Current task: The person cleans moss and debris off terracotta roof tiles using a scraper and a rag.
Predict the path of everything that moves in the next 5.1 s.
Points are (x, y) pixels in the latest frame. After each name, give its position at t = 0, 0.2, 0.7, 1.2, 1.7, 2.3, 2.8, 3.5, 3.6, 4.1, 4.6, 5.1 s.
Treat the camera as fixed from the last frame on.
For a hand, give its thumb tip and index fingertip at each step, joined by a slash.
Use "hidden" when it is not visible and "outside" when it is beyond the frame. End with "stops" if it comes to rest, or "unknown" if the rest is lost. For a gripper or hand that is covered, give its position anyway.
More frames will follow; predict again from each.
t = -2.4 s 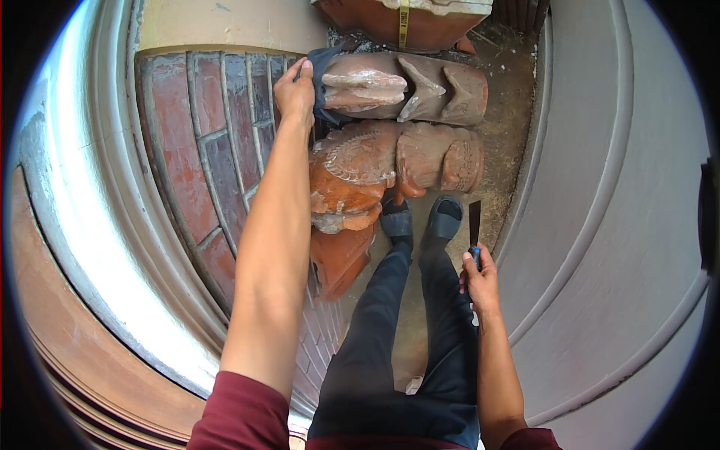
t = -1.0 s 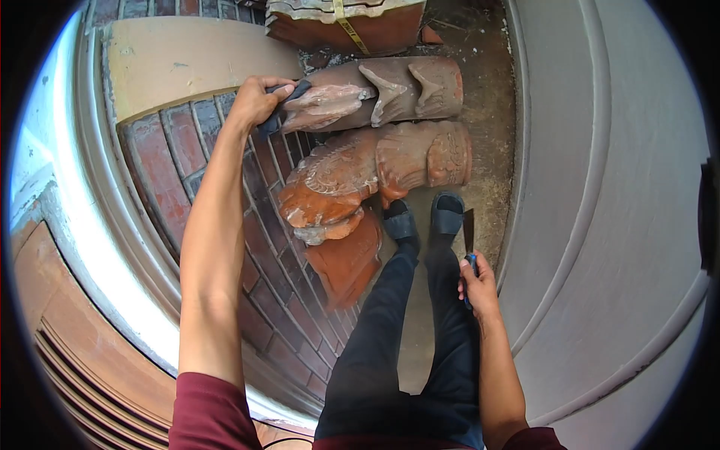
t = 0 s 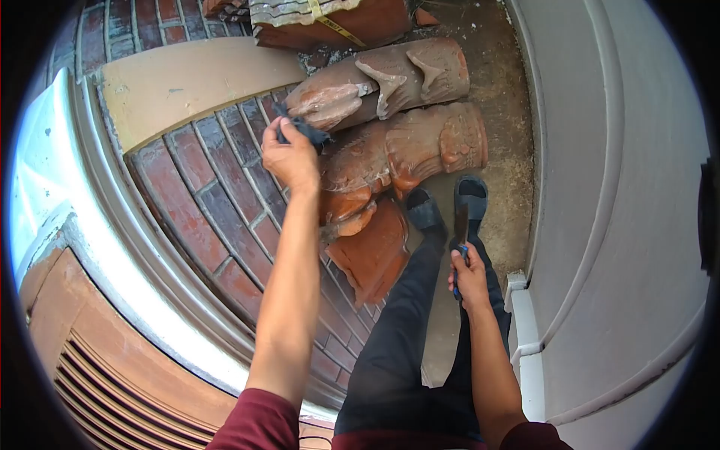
dark grey rag: (302, 129) (358, 101) (396, 136) (378, 94) (376, 95) (391, 113) (398, 111) (380, 101) (386, 127) (418, 146) (387, 104) (393, 103)
blue-handled metal scraper: (460, 247) (446, 247) (474, 234) (476, 230) (470, 229) (467, 232) (477, 234) (465, 230) (465, 229) (447, 157) (408, 111) (409, 113)
left hand: (284, 118)/(282, 119) (343, 106)/(344, 99) (373, 123)/(380, 117) (356, 82)/(349, 92) (356, 88)/(351, 106) (394, 109)/(380, 113) (380, 115)/(376, 119) (380, 110)/(376, 97) (379, 127)/(376, 116) (420, 155)/(413, 145) (348, 76)/(333, 76) (348, 76)/(337, 82)
right hand: (452, 252)/(454, 242) (437, 253)/(439, 242) (459, 239)/(465, 228) (463, 237)/(468, 226) (460, 236)/(462, 226) (456, 239)/(460, 228) (466, 239)/(468, 230) (454, 236)/(456, 227) (455, 235)/(457, 227) (430, 151)/(436, 151) (387, 106)/(402, 104) (393, 98)/(405, 101)

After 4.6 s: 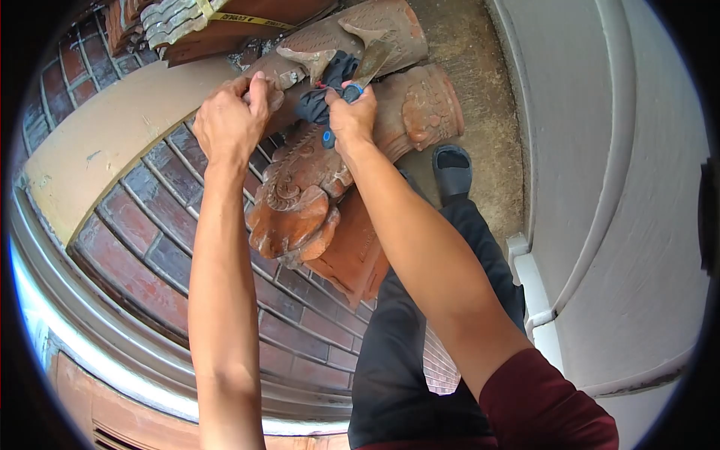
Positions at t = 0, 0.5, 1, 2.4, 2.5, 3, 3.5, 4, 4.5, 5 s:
dark grey rag: (326, 90) (334, 87) (309, 75) outside outside outside outside outside (148, 5) (200, 40)
blue-handled metal scraper: (353, 92) (357, 93) (347, 56) outside outside outside outside outside (159, 6) (212, 5)
left hand: (257, 76)/(245, 79) (257, 75)/(251, 85) (254, 81)/(249, 91) (250, 82)/(246, 88) (250, 82)/(246, 88) (251, 82)/(247, 88) (250, 82)/(247, 91) (251, 84)/(247, 91) (251, 84)/(247, 89) (246, 82)/(227, 70)
right hand: (326, 93)/(344, 85) (333, 80)/(348, 80) (307, 78)/(341, 62) outside outside outside outside outside (161, 18)/(161, 6) (203, 30)/(212, 5)

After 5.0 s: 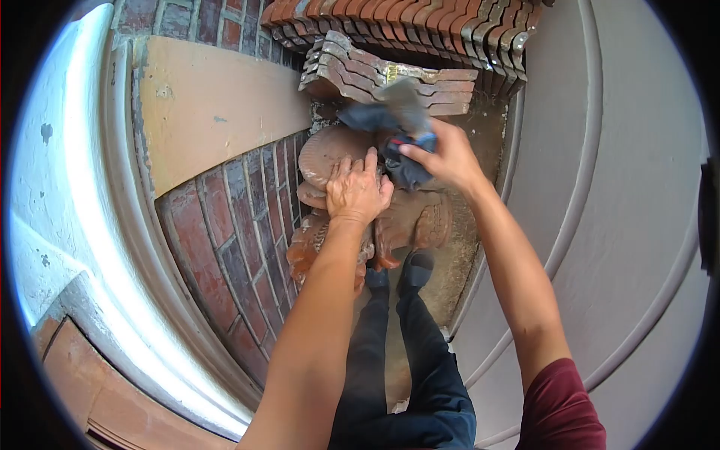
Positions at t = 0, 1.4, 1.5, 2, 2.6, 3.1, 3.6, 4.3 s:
dark grey rag: (394, 141) (452, 110) (475, 134) (368, 268) (364, 324) (300, 290) (381, 313) (309, 298)
blue-handled metal scraper: (419, 130) (481, 113) (497, 144) (402, 271) (396, 336) (429, 337) (419, 342) (425, 345)
left hand: (383, 178)/(371, 156) (384, 179)/(369, 174) (384, 178)/(370, 173) (385, 176)/(375, 172) (350, 331)/(352, 321) (312, 298)/(300, 290) (373, 328)/(365, 317) (322, 307)/(313, 295)
right hand: (406, 143)/(414, 126) (470, 116)/(479, 112) (476, 137)/(485, 139) (384, 268)/(392, 267) (382, 337)/(385, 328) (413, 336)/(418, 330) (406, 341)/(411, 336) (410, 342)/(416, 337)

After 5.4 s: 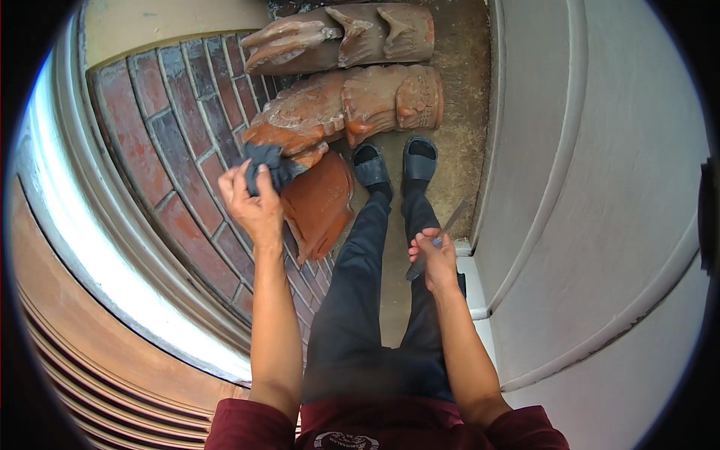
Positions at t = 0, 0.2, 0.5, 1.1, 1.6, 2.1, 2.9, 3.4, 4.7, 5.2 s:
dark grey rag: (270, 169) (313, 105) (304, 104) (321, 108) (371, 182) (439, 338) hidden hidden hidden hidden
blue-handled metal scraper: (436, 241) (430, 241) (431, 239) (432, 242) (453, 256) (522, 336) hidden hidden hidden hidden
left hand: (259, 166)/(250, 159) (302, 110)/(303, 96) (331, 117)/(330, 109) (334, 130)/(341, 123) (368, 167)/(362, 145) (460, 293)/(460, 234) unknown
right hand: (417, 236)/(423, 232) (412, 235)/(417, 231) (413, 234)/(419, 230) (414, 236)/(420, 232) (434, 248)/(439, 245) (482, 326)/(500, 319) unknown

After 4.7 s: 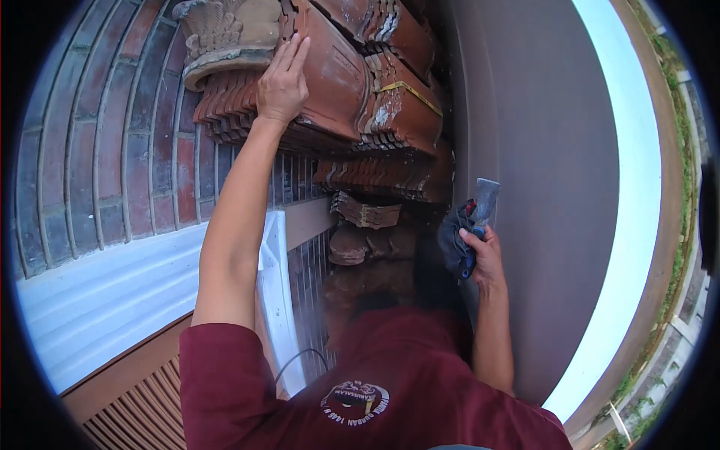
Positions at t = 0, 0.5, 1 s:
dark grey rag: (454, 236) (450, 219) (450, 212)
blue-handled metal scraper: (477, 227) (471, 211) (470, 209)
right hand: (461, 231)/(465, 220) (457, 211)/(459, 203) (457, 207)/(459, 201)

